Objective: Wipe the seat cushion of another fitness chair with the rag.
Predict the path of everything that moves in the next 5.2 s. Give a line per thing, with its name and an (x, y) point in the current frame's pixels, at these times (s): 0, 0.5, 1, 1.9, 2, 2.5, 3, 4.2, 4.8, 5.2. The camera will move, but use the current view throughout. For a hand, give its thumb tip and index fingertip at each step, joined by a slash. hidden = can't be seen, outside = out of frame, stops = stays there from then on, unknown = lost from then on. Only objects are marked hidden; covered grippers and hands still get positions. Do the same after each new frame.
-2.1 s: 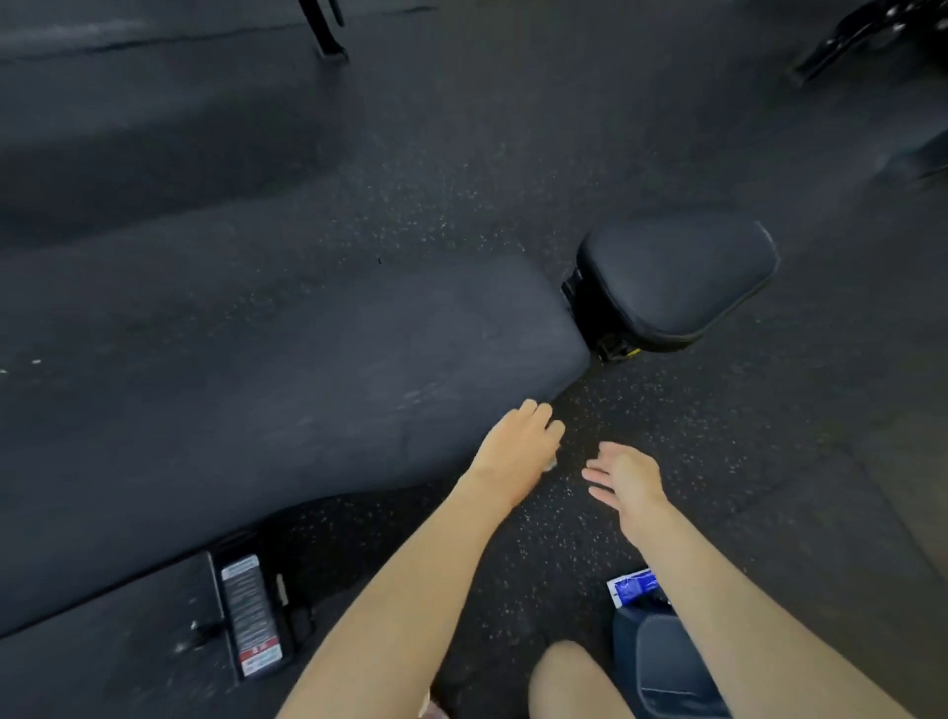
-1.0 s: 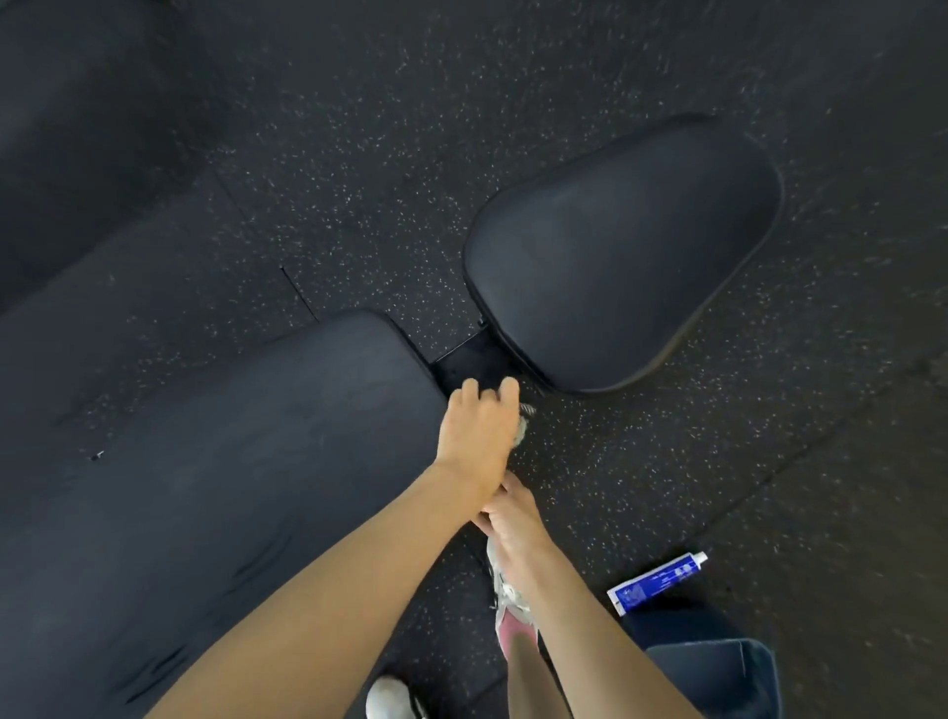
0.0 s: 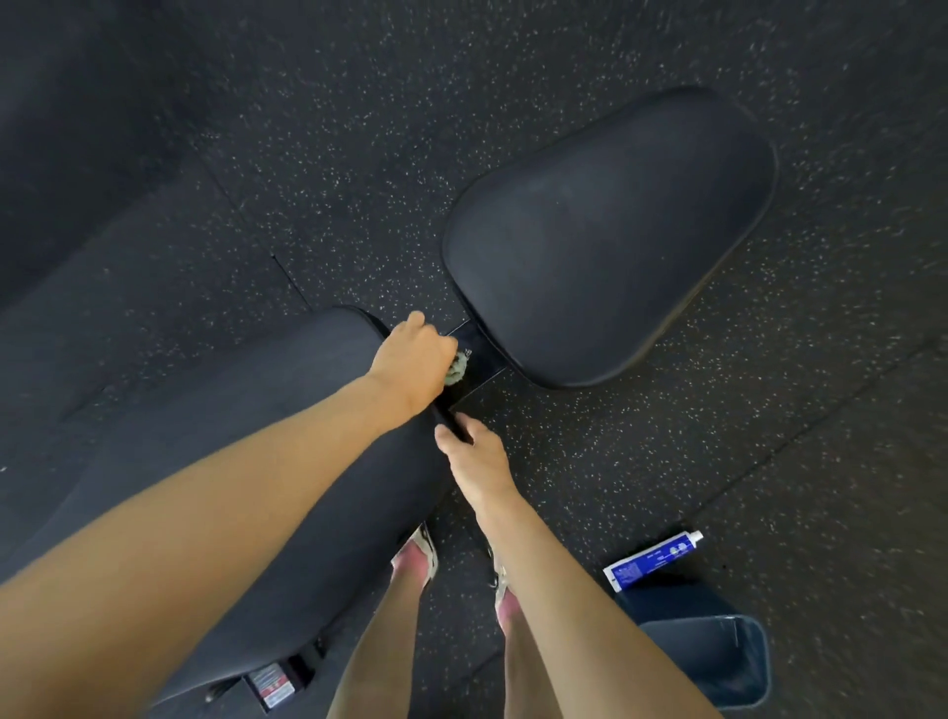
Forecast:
green rag bunched with a dark mesh scrubber: (456, 368) (424, 313) (379, 287) (587, 187) (580, 205) (578, 189) (691, 239) (542, 313) (227, 368) outside
left hand: (430, 357)/(435, 348) (390, 308)/(397, 289) (349, 291)/(351, 280) (544, 199)/(567, 167) (547, 211)/(567, 183) (542, 202)/(572, 180) (661, 235)/(688, 218) (520, 332)/(532, 318) (243, 372)/(240, 355) outside
right hand: (434, 427)/(453, 410) (424, 387)/(437, 374) (393, 353)/(410, 344) (636, 266)/(649, 239) (654, 260)/(660, 233) (716, 275)/(721, 229) (745, 298)/(733, 230) (751, 320)/(724, 296) (434, 366)/(416, 355) outside

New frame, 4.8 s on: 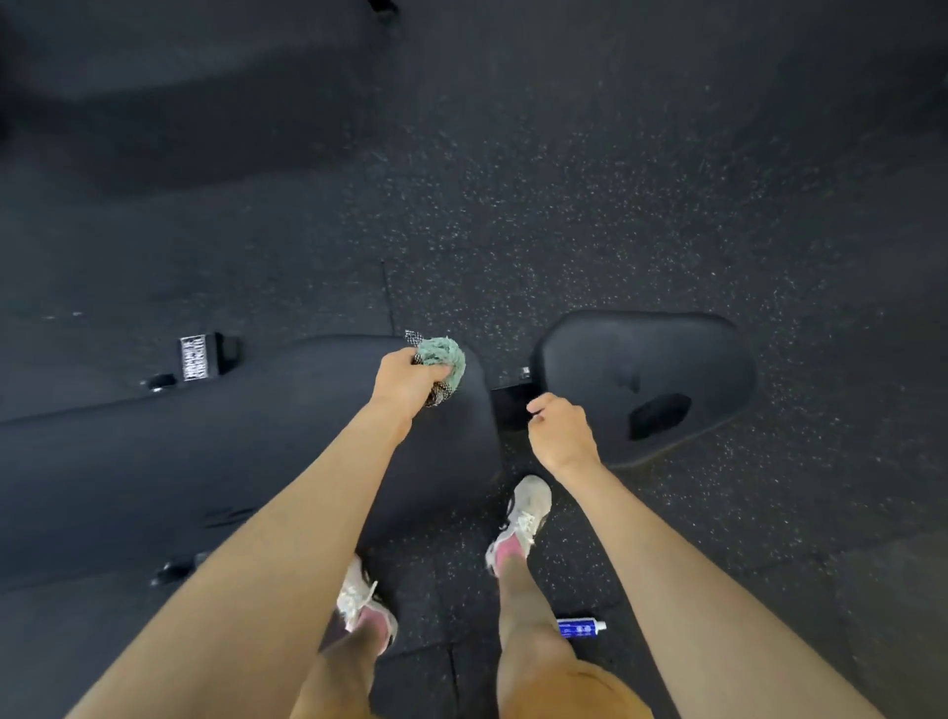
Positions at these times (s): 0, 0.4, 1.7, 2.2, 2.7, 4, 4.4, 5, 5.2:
green rag bunched with a dark mesh scrubber: (438, 363) outside outside outside outside outside outside outside outside
left hand: (448, 370)/(446, 359) outside outside outside outside outside outside outside outside
right hand: (545, 415)/(529, 403) (287, 475)/(278, 465) outside outside outside outside outside outside outside

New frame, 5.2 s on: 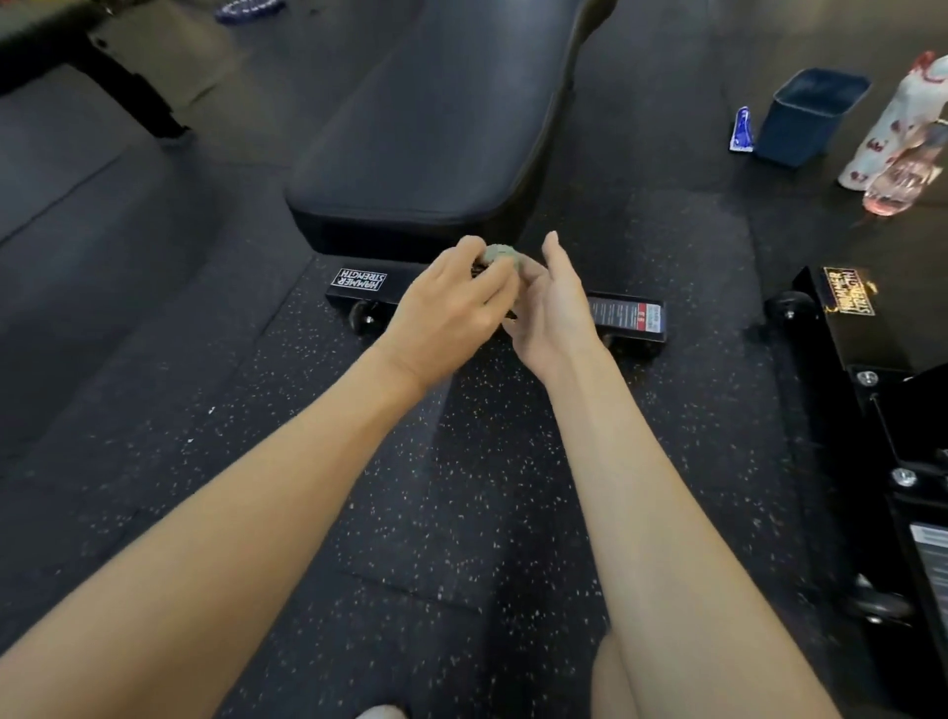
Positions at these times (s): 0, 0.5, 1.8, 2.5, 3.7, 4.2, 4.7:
green rag bunched with a dark mesh scrubber: (499, 258) (499, 247) hidden (461, 264) (341, 215) (339, 231) (338, 245)
left hand: (488, 270)/(493, 281) (487, 259)/(492, 267) (525, 256)/(520, 259) (440, 281)/(447, 251) (323, 240)/(326, 187) unknown
right hand: (545, 241)/(481, 251) (534, 238)/(476, 256) (595, 226)/(531, 239) (484, 289)/(469, 278) (448, 244)/(464, 258) unknown

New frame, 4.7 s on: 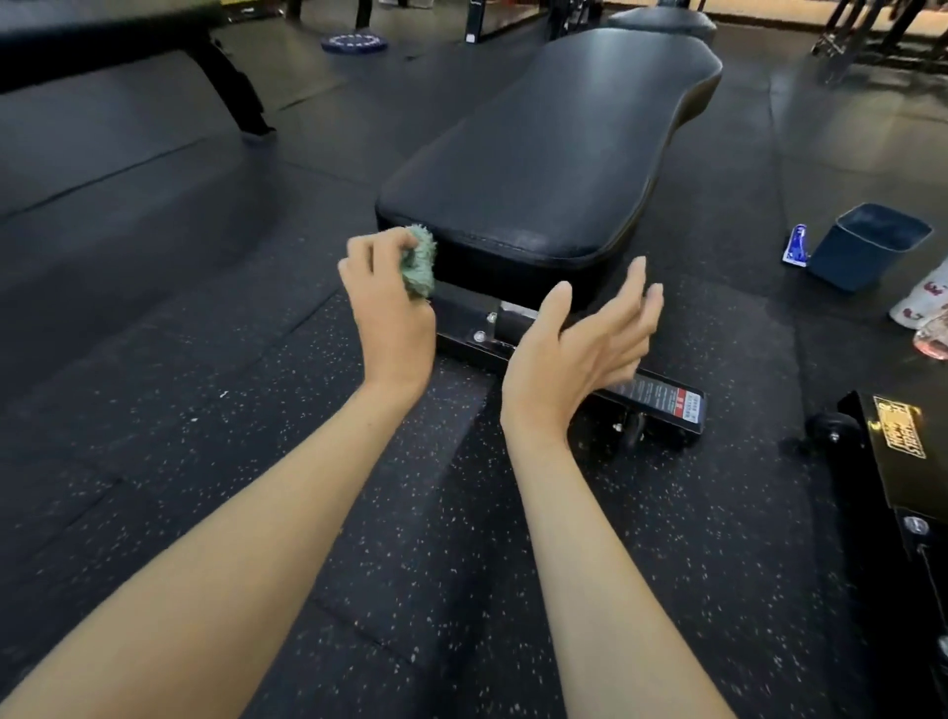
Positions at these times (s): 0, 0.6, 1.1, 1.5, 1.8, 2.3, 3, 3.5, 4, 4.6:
green rag bunched with a dark mesh scrubber: (418, 261) (377, 182) (317, 136) outside (465, 39) (416, 104) (424, 155) (446, 162) (385, 221) (402, 203)
left hand: (403, 301)/(421, 249) (359, 207)/(384, 174) (280, 136)/(310, 124) outside (443, 44)/(460, 36) (394, 104)/(429, 104) (399, 174)/(430, 150) (421, 173)/(450, 162) (360, 238)/(380, 220) (374, 225)/(406, 191)
right hand: (568, 295)/(642, 268) (427, 235)/(442, 201) (394, 191)/(441, 173) (450, 90)/(496, 93) (466, 77)/(503, 80) (432, 130)/(479, 135) (420, 171)/(466, 169) (426, 206)/(461, 175) (429, 206)/(461, 177) (399, 253)/(465, 223)

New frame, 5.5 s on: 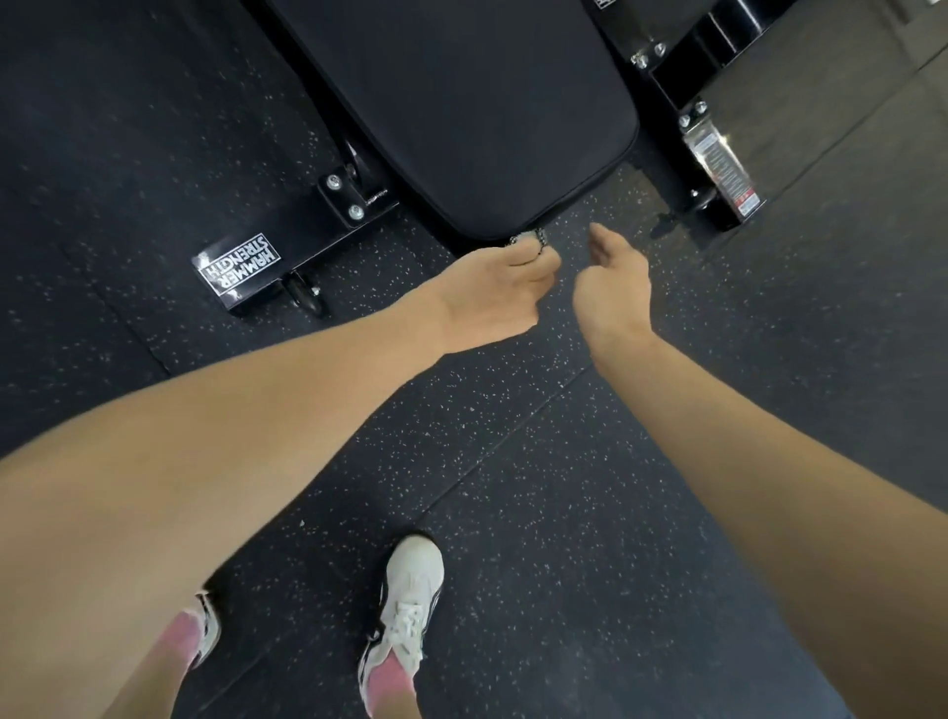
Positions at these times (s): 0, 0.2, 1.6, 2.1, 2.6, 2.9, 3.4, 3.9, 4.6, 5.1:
green rag bunched with a dark mesh scrubber: (527, 242) (492, 245) (243, 5) outside outside outside outside outside outside outside
left hand: (504, 281)/(482, 295) (462, 281)/(449, 297) (250, 43)/outside outside outside outside outside outside outside outside
right hand: (594, 292)/(597, 229) (565, 287)/(571, 219) outside outside outside outside outside outside stops

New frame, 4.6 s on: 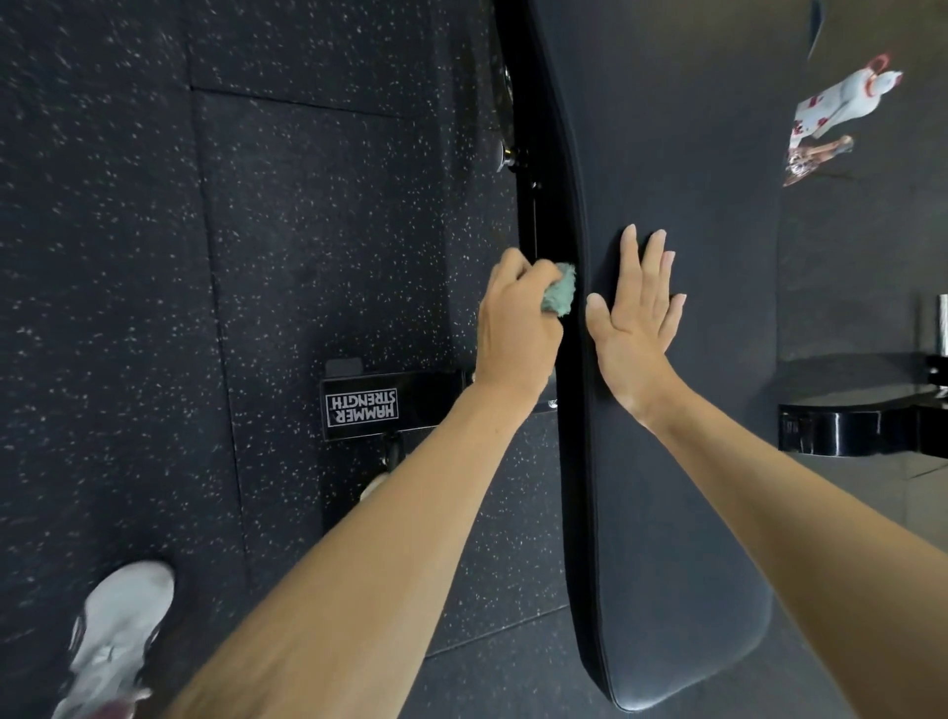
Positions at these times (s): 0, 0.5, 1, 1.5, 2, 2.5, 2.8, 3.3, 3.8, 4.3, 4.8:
green rag bunched with a dark mesh scrubber: (558, 289) (549, 222) (550, 338) (554, 330) (543, 311) (562, 351) (565, 506) (579, 433) (586, 301) (569, 206) (529, 107)
left hand: (527, 310)/(550, 297) (518, 252)/(549, 208) (524, 340)/(555, 328) (523, 333)/(553, 311) (526, 308)/(551, 288) (530, 377)/(564, 352) (530, 510)/(570, 496) (545, 459)/(580, 441) (565, 330)/(589, 291) (559, 224)/(573, 190) (523, 136)/(524, 92)
right hand: (596, 297)/(630, 223) (596, 297)/(629, 224) (600, 298)/(631, 222) (597, 299)/(630, 222) (600, 300)/(631, 223) (616, 314)/(629, 228) (630, 368)/(651, 283) (650, 441)/(677, 378) (678, 371)/(668, 336) (645, 243)/(644, 190) (618, 69)/(631, 17)

